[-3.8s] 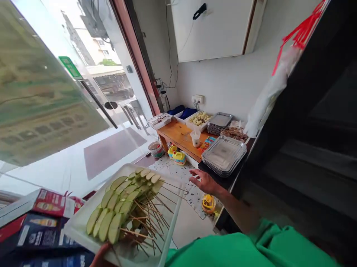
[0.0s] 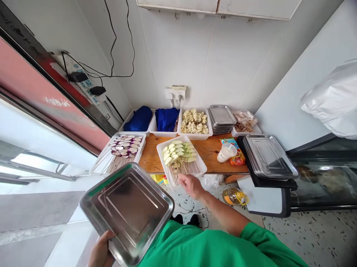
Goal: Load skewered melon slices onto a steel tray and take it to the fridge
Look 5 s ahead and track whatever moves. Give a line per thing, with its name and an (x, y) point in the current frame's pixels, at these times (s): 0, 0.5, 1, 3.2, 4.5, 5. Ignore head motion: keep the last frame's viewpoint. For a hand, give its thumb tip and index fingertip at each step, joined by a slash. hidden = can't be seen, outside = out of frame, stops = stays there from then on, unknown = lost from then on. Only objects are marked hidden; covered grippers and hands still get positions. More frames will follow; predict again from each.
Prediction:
steel tray: hidden (109, 208) (118, 200) (131, 190) (141, 182) (143, 170)
bunch of melon skewers: hidden (175, 155) (172, 155) (128, 181) (137, 174) (135, 168)
right hand: (178, 180)/(178, 178) (170, 173)/(180, 158) (175, 166)/(178, 163) (181, 166)/(198, 160) (183, 166)/(186, 166) (173, 171)/(173, 170)

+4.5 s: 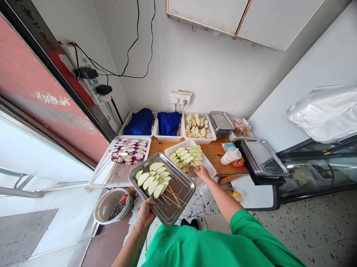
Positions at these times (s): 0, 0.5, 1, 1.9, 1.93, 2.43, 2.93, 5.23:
steel tray: (162, 188) (163, 175) (173, 190) (163, 204) (163, 204) (153, 197) (159, 190) (154, 194)
bunch of melon skewers: (155, 180) (154, 173) (166, 195) (157, 209) (157, 209) (167, 179) (168, 180) (158, 185)
left hand: (156, 203)/(153, 198) (168, 193)/(167, 181) (135, 197)/(146, 192) (136, 213)/(142, 205) (135, 213)/(142, 205) (129, 213)/(136, 207) (139, 206)/(145, 197) (131, 210)/(137, 201)
right hand: (195, 169)/(198, 170) (195, 174)/(189, 174) (198, 163)/(195, 171) (177, 192)/(174, 191) (177, 192)/(174, 192) (184, 186)/(183, 187) (178, 193)/(182, 185) unknown

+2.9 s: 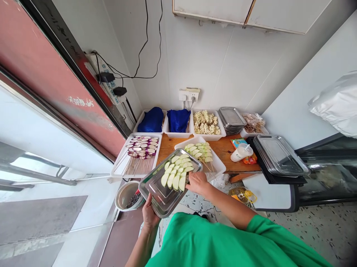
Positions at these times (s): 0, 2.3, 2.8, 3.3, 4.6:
steel tray: (170, 182) (165, 185) (179, 169) (178, 168) (177, 167)
bunch of melon skewers: (177, 173) (169, 177) hidden hidden hidden
bunch of melon skewers: (199, 152) hidden (181, 163) (176, 164) (175, 164)
left hand: (152, 194)/(157, 187) (145, 197)/(150, 190) (162, 178)/(167, 172) (159, 175)/(163, 168) (156, 175)/(160, 166)

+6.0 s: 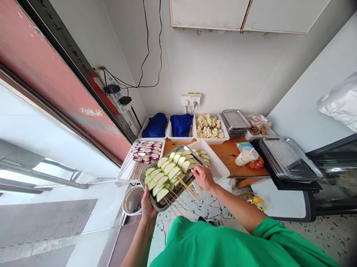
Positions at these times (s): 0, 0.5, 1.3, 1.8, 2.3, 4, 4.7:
steel tray: (170, 177) (168, 178) (152, 184) (159, 183) (168, 180) (162, 180) (170, 177)
bunch of melon skewers: (167, 173) (165, 173) (151, 179) (157, 179) (161, 180) (154, 181) hidden
bunch of melon skewers: (200, 157) (200, 157) (198, 158) (199, 156) (177, 165) (171, 166) (172, 165)
bunch of melon skewers: hidden hidden hidden hidden (202, 157) (202, 150) (185, 159)
left hand: (148, 187)/(152, 179) (145, 190)/(149, 182) (130, 200)/(131, 190) (137, 196)/(140, 188) (146, 191)/(149, 184) (141, 192)/(143, 184) (149, 185)/(152, 176)
right hand: (194, 169)/(195, 175) (192, 171)/(195, 175) (198, 170)/(200, 173) (204, 163)/(203, 166) (189, 177)/(190, 179) (207, 159)/(206, 164) (195, 168)/(200, 173)

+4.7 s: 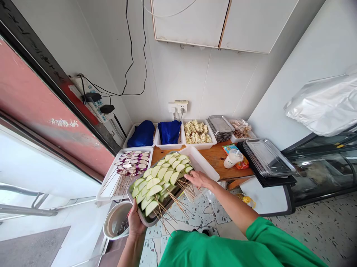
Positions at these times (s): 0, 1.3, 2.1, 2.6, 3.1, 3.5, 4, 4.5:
steel tray: (160, 188) (136, 182) (145, 187) (141, 190) (145, 191) (148, 191) (166, 179) (181, 169)
bunch of melon skewers: (175, 168) (148, 161) (155, 167) (152, 169) (155, 170) (157, 170) hidden hidden
bunch of melon skewers: hidden (186, 166) (187, 167) (187, 167) (192, 165) (195, 159) (172, 159) (182, 155)
left hand: (136, 201)/(140, 191) (112, 199)/(112, 190) (120, 204)/(122, 194) (116, 208)/(118, 198) (120, 209)/(121, 200) (124, 206)/(126, 198) (145, 189)/(148, 182) (162, 173)/(166, 167)

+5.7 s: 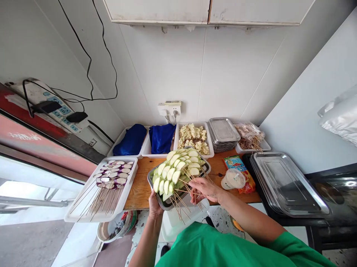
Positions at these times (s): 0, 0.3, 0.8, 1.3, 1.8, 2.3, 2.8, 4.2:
steel tray: (178, 180) (178, 180) (156, 182) (123, 197) (130, 201) (156, 213) outside outside
bunch of melon skewers: (173, 168) (174, 168) (153, 167) (119, 180) (127, 182) (156, 192) (224, 262) outside
single melon skewer: hidden hidden hidden hidden (176, 166) (151, 218) outside hidden
left hand: (158, 187)/(160, 181) (157, 187)/(158, 181) (130, 198)/(133, 187) (88, 223)/(90, 207) (98, 215)/(102, 202) (131, 210)/(135, 200) outside/(200, 263) outside
right hand: (188, 182)/(191, 187) (203, 172)/(201, 180) (197, 185)/(197, 191) unknown

